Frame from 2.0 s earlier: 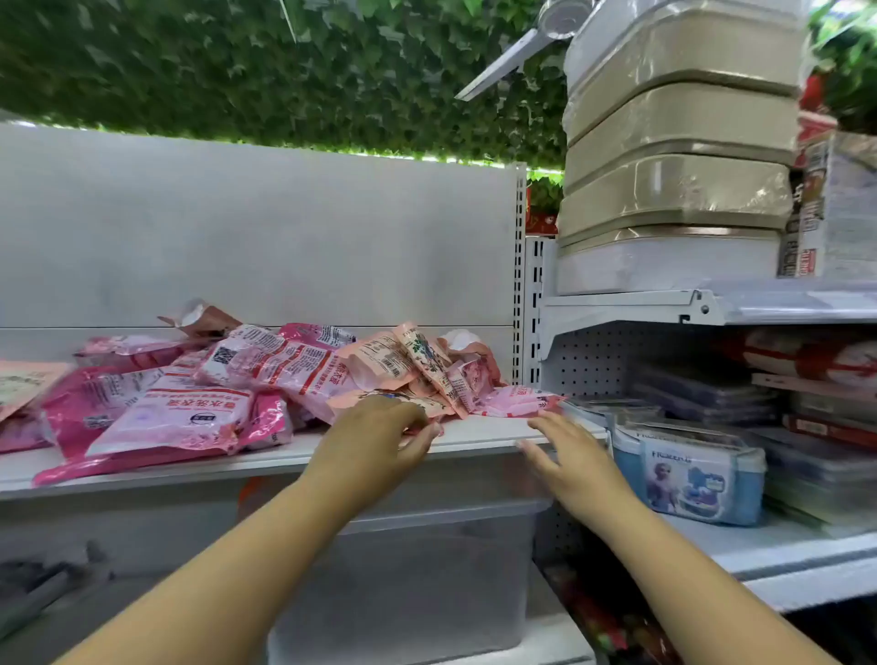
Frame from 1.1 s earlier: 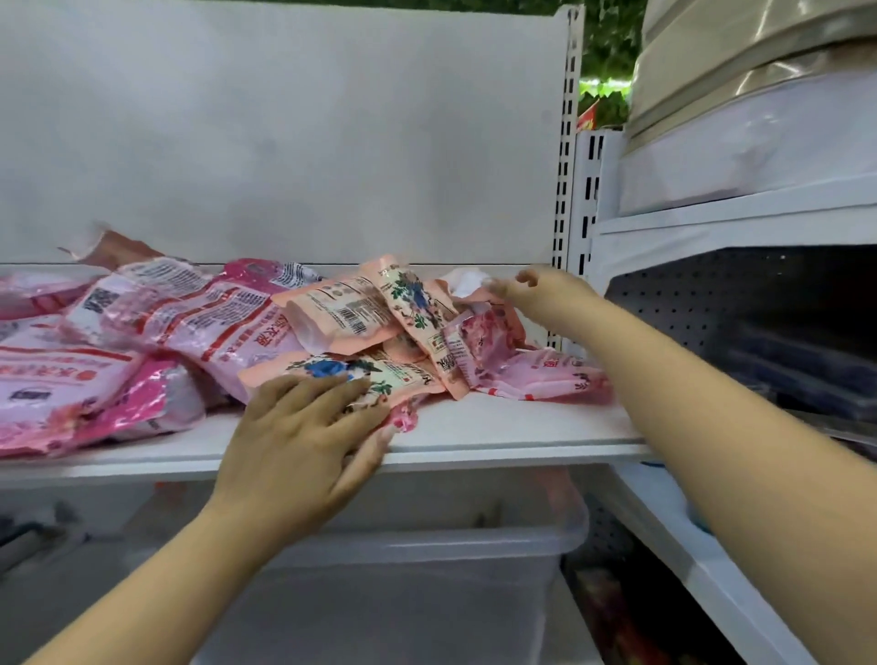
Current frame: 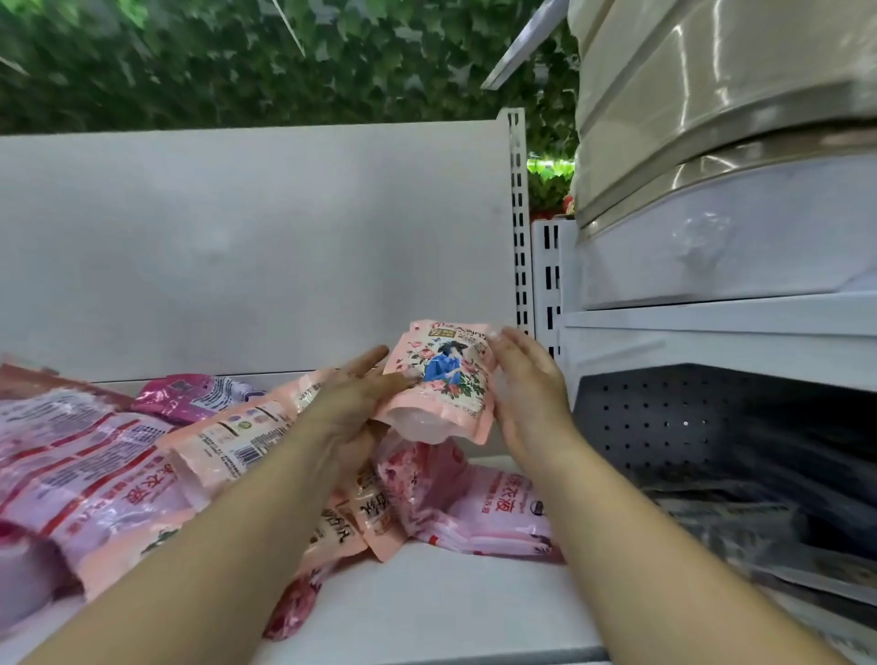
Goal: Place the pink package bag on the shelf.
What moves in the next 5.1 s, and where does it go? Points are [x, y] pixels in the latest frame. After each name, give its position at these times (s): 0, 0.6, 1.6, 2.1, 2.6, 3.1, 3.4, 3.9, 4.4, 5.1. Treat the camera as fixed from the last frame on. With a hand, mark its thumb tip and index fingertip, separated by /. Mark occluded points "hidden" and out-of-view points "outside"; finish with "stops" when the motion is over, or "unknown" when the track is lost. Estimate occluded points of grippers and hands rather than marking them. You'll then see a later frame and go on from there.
peach floral detergent pouch: [441, 380] [490, 311] [481, 394] [479, 400] [479, 400] [479, 400] [479, 400] [479, 400] [479, 400] hidden
pink perfumed detergent pouch: [473, 505] [473, 505] [473, 505] [480, 508] [429, 464] [410, 383] [449, 410] [479, 413] [514, 402] [485, 384]
peach floral detergent pouch: [367, 500] [367, 500] [367, 500] [367, 500] [367, 500] [367, 500] [367, 500] [367, 500] [367, 500] [386, 485]
left hand: [420, 377]/[399, 346] [467, 420]/[440, 377] [433, 475]/[409, 433] [431, 440]/[414, 426] [445, 378]/[426, 380] [366, 314]/[353, 360] [429, 341]/[421, 358] [449, 373]/[457, 386] [421, 347]/[417, 360] [371, 428]/[337, 408]
right hand: [479, 335]/[482, 330] [492, 313]/[494, 306] [481, 422]/[492, 418] [568, 488]/[571, 454] [480, 349]/[475, 330] [474, 275]/[491, 285] [514, 255]/[483, 303] [500, 377]/[486, 390] [510, 429]/[515, 398] [478, 408]/[486, 388]

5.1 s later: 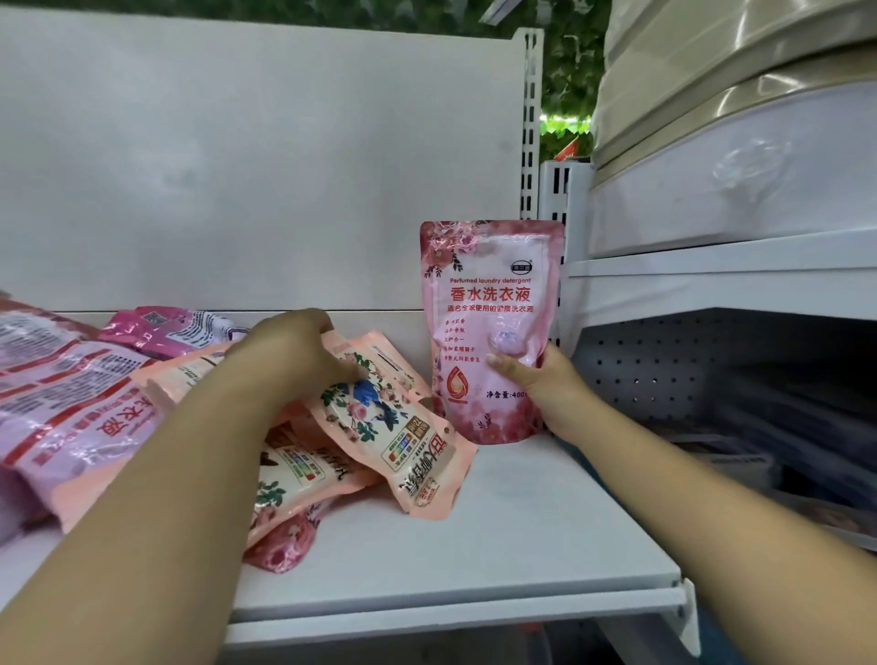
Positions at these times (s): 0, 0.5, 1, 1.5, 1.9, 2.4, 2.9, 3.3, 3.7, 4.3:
pink perfumed detergent pouch: [489, 329] [475, 244] stops
peach floral detergent pouch: [388, 425] [403, 347] [437, 305] [487, 375] [493, 379] [530, 378] [385, 379] stops
peach floral detergent pouch: [185, 377] [185, 377] [185, 377] [185, 377] [185, 377] [185, 377] [263, 382] [135, 377] hidden [121, 464]
left hand: [369, 369]/[332, 347] [380, 269]/[358, 253] [339, 223]/[318, 220] [446, 314]/[464, 322] [438, 304]/[456, 322] [475, 362]/[466, 370] [267, 377]/[213, 329] [214, 341]/[198, 288] [184, 405]/[260, 382] [321, 392]/[331, 379]
right hand: [479, 355]/[487, 335] [532, 326]/[507, 357] [497, 323]/[495, 325] [467, 274]/[478, 247] [508, 376]/[504, 374] [502, 432]/[495, 391] [517, 440]/[531, 369] [316, 463]/[374, 432] outside/[194, 322] [364, 351]/[362, 353]

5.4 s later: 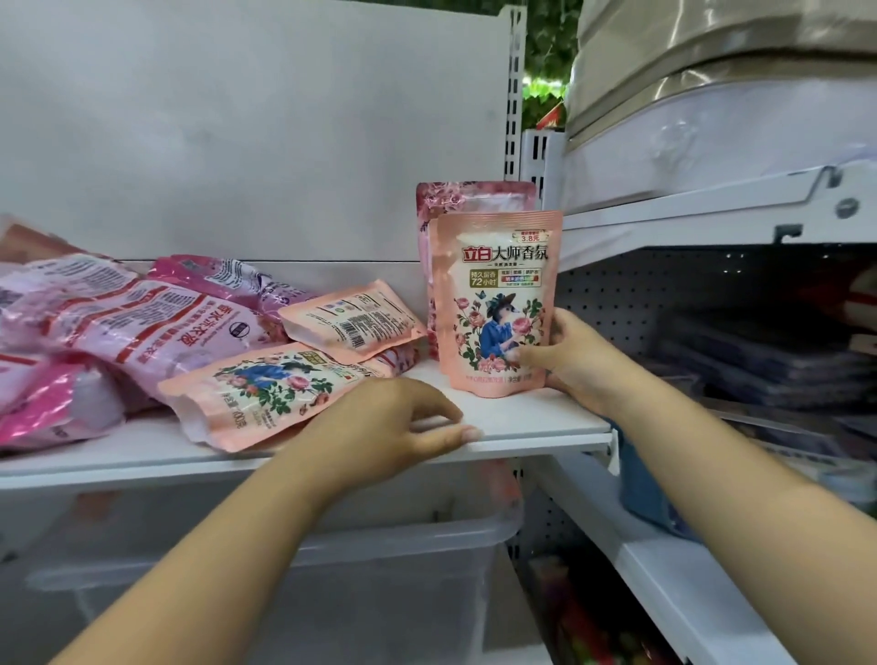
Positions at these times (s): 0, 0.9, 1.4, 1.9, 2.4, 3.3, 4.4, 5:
peach floral detergent pouch: [496, 304] [447, 306] [447, 306] [447, 306] [447, 306] [447, 306] hidden hidden
peach floral detergent pouch: [267, 388] [297, 402] [334, 374] [532, 262] [521, 307] [505, 299] stops
peach floral detergent pouch: [354, 322] [354, 322] [354, 322] [354, 322] [393, 363] [282, 281] [479, 304] [476, 296]
left hand: [488, 434]/[472, 407] [251, 442]/[224, 372] [268, 393]/[271, 379] [478, 330]/[454, 299] [398, 363]/[360, 335] [214, 382]/[139, 272] [279, 500]/[339, 392] [292, 429]/[324, 371]
right hand: [498, 355]/[506, 320] [307, 372]/[351, 368] [314, 293]/[338, 260] [543, 271]/[540, 271] [512, 344]/[516, 314] [220, 305]/[304, 294] [420, 317]/[413, 302] [419, 317]/[414, 309]

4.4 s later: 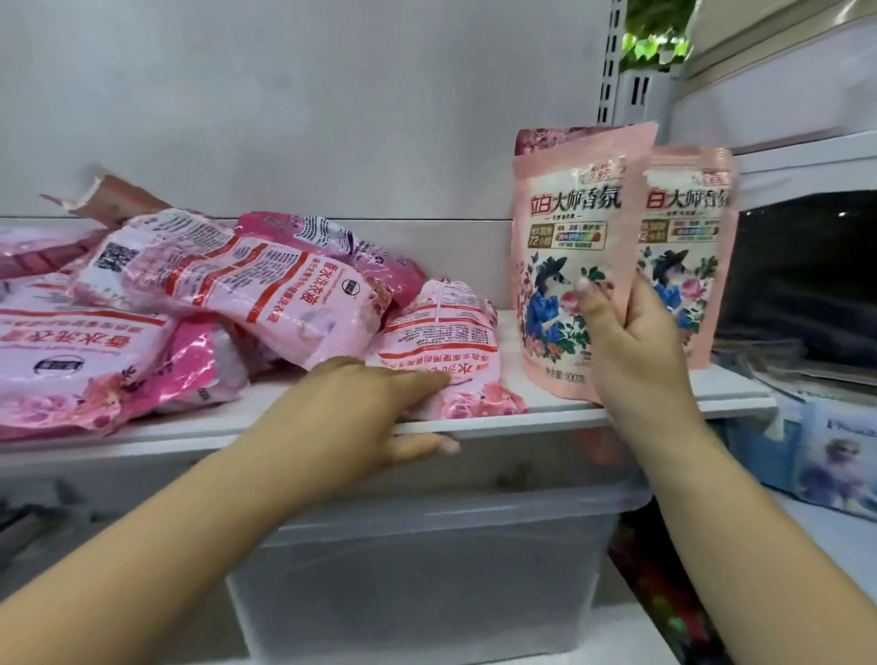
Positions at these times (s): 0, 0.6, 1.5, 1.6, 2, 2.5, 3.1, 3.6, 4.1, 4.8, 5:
peach floral detergent pouch: [578, 263] [581, 264] [651, 273] [651, 268] [558, 258] [538, 266] [575, 263] [581, 267] [581, 273] [516, 269] [477, 266]
pink perfumed detergent pouch: [445, 350] [445, 350] [473, 290] [468, 242] [460, 218] [453, 241] [455, 237] [441, 232] [455, 234] [428, 155] [428, 155]
left hand: [472, 466]/[479, 354] [471, 391]/[456, 332] [486, 261]/[410, 283] [485, 174]/[413, 206] outside/[442, 90] [466, 256]/[463, 244] [461, 271]/[448, 258] [445, 296]/[456, 268] [449, 273]/[441, 247] [421, 203]/[395, 179] [407, 251]/[363, 228]
right hand: [577, 271]/[567, 255] [582, 271]/[570, 263] [650, 280]/[633, 281] [654, 277]/[632, 278] [580, 252]/[556, 260] [558, 272]/[544, 272] [562, 308]/[590, 306] [567, 315]/[590, 313] [569, 318]/[583, 309] [512, 318]/[518, 297] [465, 313]/[534, 274]

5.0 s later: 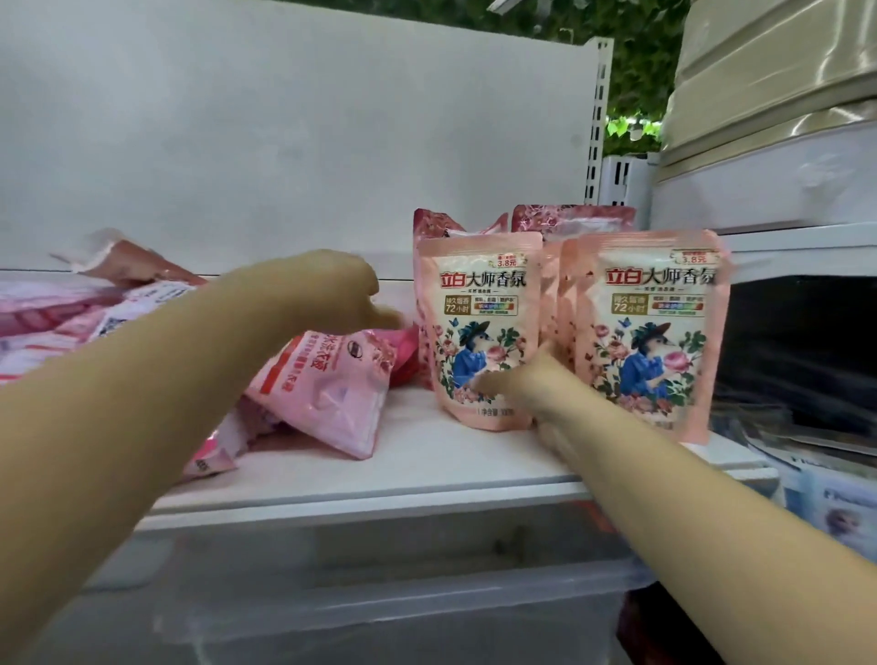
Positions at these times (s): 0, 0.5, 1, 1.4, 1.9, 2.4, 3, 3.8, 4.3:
peach floral detergent pouch: [480, 330] [470, 317] [469, 321] [467, 312] [467, 312] [467, 312] hidden hidden hidden
pink perfumed detergent pouch: [308, 377] [308, 377] [246, 380] [268, 398] [413, 346] [419, 325] [488, 309] [482, 303] [468, 310]
pink mother-and-baby detergent pouch: hidden hidden hidden hidden [207, 350] [207, 350] [207, 350] [207, 350] [263, 391]
left hand: [414, 317]/[370, 292] [390, 440]/[364, 330] [338, 456]/[333, 338] [374, 450]/[347, 356] [403, 362]/[395, 265] [388, 228]/[396, 252] [498, 373]/[474, 340] [439, 364]/[409, 317] [221, 423]/[188, 360]
right hand: [467, 376]/[532, 337] [455, 361]/[493, 338] [467, 375]/[478, 367] [377, 374]/[391, 395] [420, 270]/[438, 256] [439, 300]/[435, 291] [476, 374]/[490, 351] [479, 388]/[520, 336] [307, 368]/[331, 388]

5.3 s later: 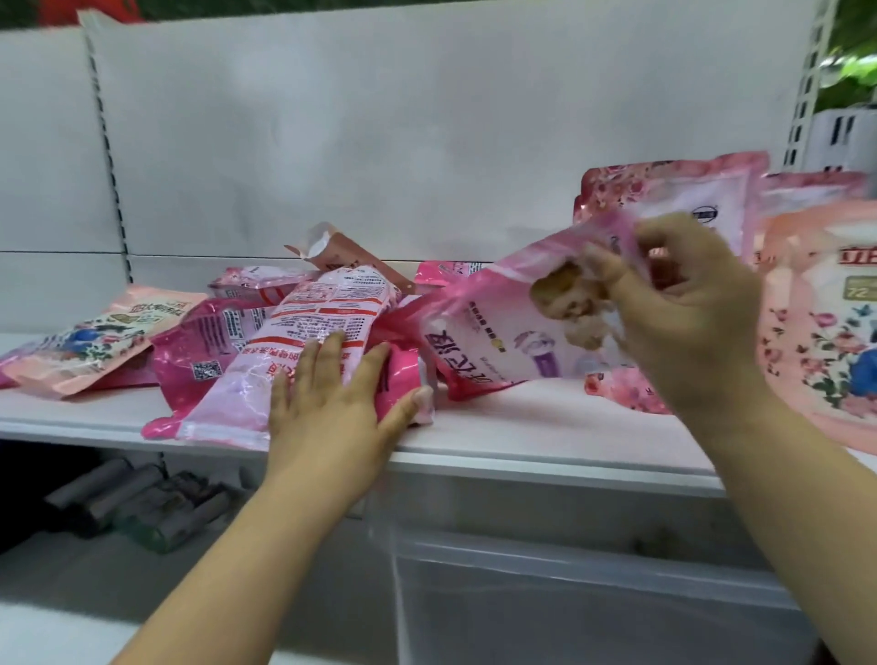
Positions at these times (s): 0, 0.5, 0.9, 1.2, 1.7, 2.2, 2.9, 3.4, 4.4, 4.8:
pink mother-and-baby detergent pouch: [521, 313] [589, 402] [672, 498] [628, 481] [586, 524] [610, 567] [789, 269] [738, 287] [726, 297] [735, 264]
pink perfumed detergent pouch: [288, 350] [293, 365] [289, 420] [289, 420] hidden hidden hidden hidden hidden hidden
left hand: [417, 377]/[381, 319] [368, 373]/[400, 370] [577, 488]/[615, 502] [356, 618]/[459, 644] [532, 449]/[580, 461] [555, 507]/[591, 519] [750, 296]/[726, 272] [717, 299]/[701, 274] [720, 374]/[666, 312] [512, 325]/[498, 301]
right hand: [589, 236]/[609, 265] [695, 338]/[723, 356] [749, 471]/[790, 474] [713, 478]/[794, 515] [658, 531]/[747, 544] [650, 547]/[592, 545] [792, 272]/[735, 236] [750, 287]/[776, 226] [743, 338]/[742, 311] [605, 307]/[605, 280]

